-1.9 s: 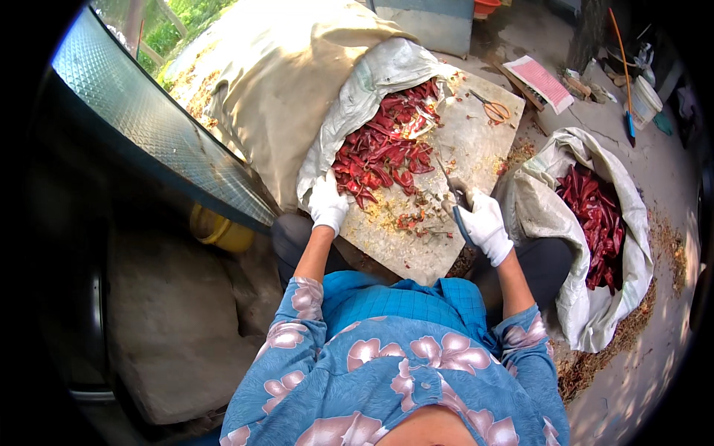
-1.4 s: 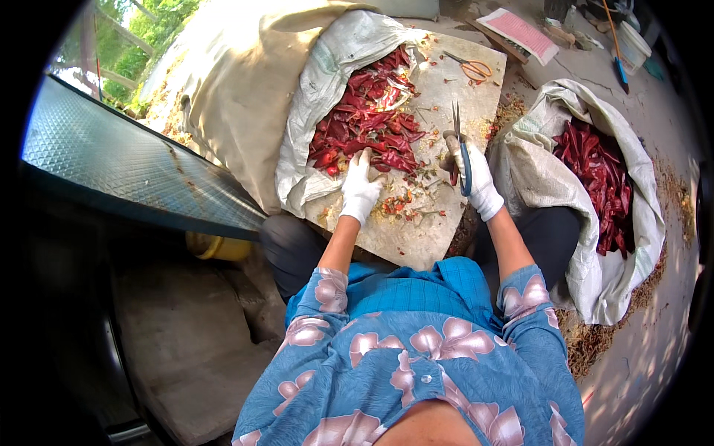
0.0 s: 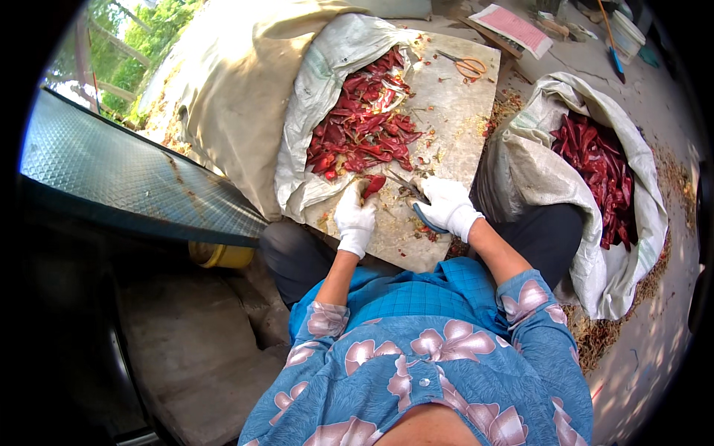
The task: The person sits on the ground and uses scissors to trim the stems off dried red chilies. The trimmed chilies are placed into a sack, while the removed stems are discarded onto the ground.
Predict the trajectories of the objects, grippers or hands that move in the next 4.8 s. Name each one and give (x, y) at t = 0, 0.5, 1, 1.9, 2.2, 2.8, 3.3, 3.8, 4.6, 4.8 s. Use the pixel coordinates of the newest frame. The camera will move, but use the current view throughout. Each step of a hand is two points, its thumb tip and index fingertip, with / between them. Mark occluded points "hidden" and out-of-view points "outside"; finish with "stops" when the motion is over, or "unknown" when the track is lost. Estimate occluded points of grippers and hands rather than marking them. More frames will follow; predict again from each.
scissors with blue and orange handles: (418, 198) (410, 205) (412, 201) (406, 204) (420, 195) (413, 194) (408, 202) (413, 196) (405, 205) (418, 193)
handful of dried red chilies: (373, 185) (377, 184) (380, 183) (381, 185) (348, 187) (357, 171) (376, 188) (377, 189) (377, 196) (360, 191)
left hand: (375, 196)/(367, 182) (386, 193)/(377, 178) (382, 187)/(381, 174) (382, 192)/(377, 181) (357, 189)/(346, 173) (367, 175)/(359, 158) (387, 192)/(381, 181) (386, 188)/(383, 177) (386, 197)/(382, 183) (367, 188)/(364, 177)
right hand: (413, 202)/(426, 193) (405, 208)/(416, 205) (407, 202)/(409, 179) (402, 205)/(414, 204) (412, 191)/(420, 183) (410, 196)/(420, 185) (405, 205)/(415, 203) (408, 198)/(412, 181) (401, 210)/(414, 205) (410, 193)/(420, 193)

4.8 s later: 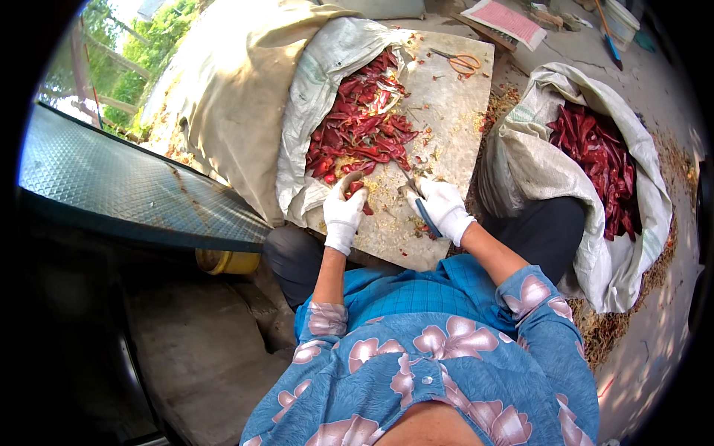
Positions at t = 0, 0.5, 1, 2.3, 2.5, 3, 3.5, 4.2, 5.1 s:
scissors with blue and orange handles: (415, 193) (425, 181) (410, 197) (423, 193) (425, 198) (421, 192) (418, 191) (421, 199) (423, 192)
handful of dried red chilies: (358, 194) (367, 169) (358, 206) hidden hidden hidden hidden hidden hidden
handful of dried red chilies: hidden hidden hidden hidden hidden (330, 169) (318, 176) hidden (372, 195)
left hand: (365, 190)/(362, 180) (377, 174)/(364, 169) (354, 180)/(360, 177) (560, 139)/(557, 121) (412, 144)/(414, 136) (340, 166)/(336, 164) (329, 178)/(313, 168) (367, 209)/(378, 182) (378, 196)/(362, 181)
right hand: (406, 193)/(417, 193) (412, 177)/(420, 173) (409, 203)/(418, 190) (420, 191)/(430, 190) (416, 190)/(430, 188) (416, 191)/(428, 186) (416, 192)/(426, 188) (418, 198)/(429, 195) (420, 188)/(431, 184)

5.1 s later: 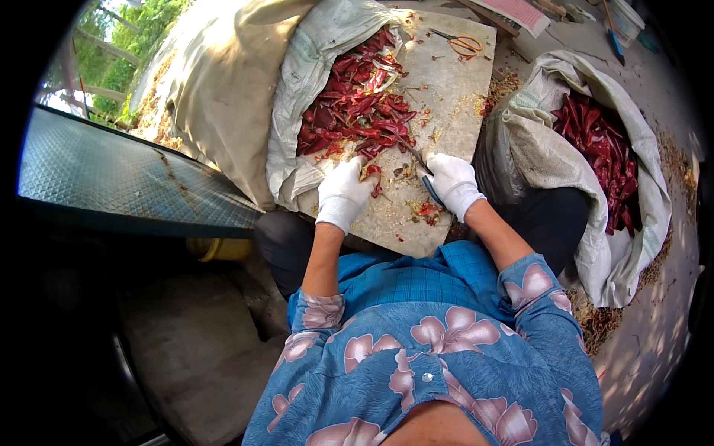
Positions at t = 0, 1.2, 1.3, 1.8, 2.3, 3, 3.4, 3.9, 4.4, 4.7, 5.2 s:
scissors with blue and orange handles: (424, 174) (414, 188) (425, 173) (433, 160) (420, 179) (408, 183) (417, 181) (412, 182) (411, 185) (412, 188) (435, 162)
handful of dried red chilies: (370, 175) (379, 177) (383, 181) (364, 150) (367, 171) (367, 170) (367, 172) (369, 170) (372, 176) (366, 174) (385, 188)
left hand: (377, 177)/(361, 161) (385, 166)/(392, 160) (382, 168)/(387, 165) (376, 147)/(362, 144) (380, 174)/(363, 146) (377, 169)/(368, 158) (384, 166)/(379, 158) (386, 170)/(380, 158) (389, 173)/(383, 159) (385, 169)/(377, 160) (380, 193)/(393, 174)
right hand: (421, 170)/(432, 166) (404, 178)/(388, 201) (422, 158)/(396, 173) (420, 148)/(409, 154) (412, 173)/(416, 158) (407, 188)/(421, 182) (408, 174)/(397, 197) (408, 183)/(410, 162) (404, 185)/(415, 177) (400, 187)/(410, 183) (421, 151)/(433, 148)

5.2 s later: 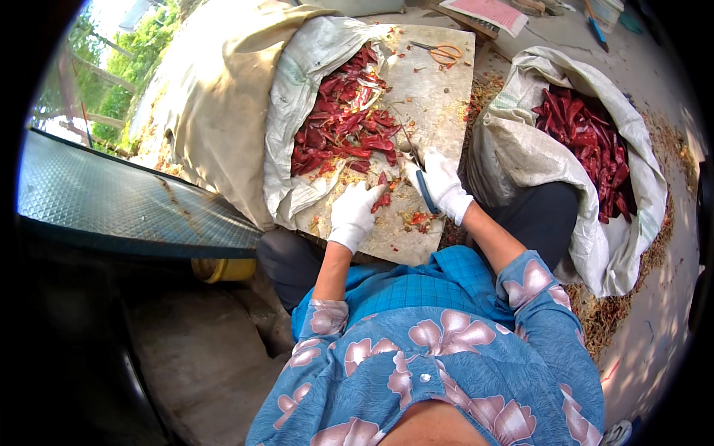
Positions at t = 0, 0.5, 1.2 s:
scissors with blue and orange handles: (419, 172) (402, 188) (400, 192)
handful of dried red chilies: (376, 202) (350, 184) (364, 184)
single dried red chili: (384, 188) (355, 175) (367, 172)
left hand: (372, 207)/(382, 187) (361, 186)/(354, 175) (372, 178)/(369, 167)
right hand: (404, 163)/(416, 159) (400, 191)/(402, 176) (393, 187)/(383, 207)

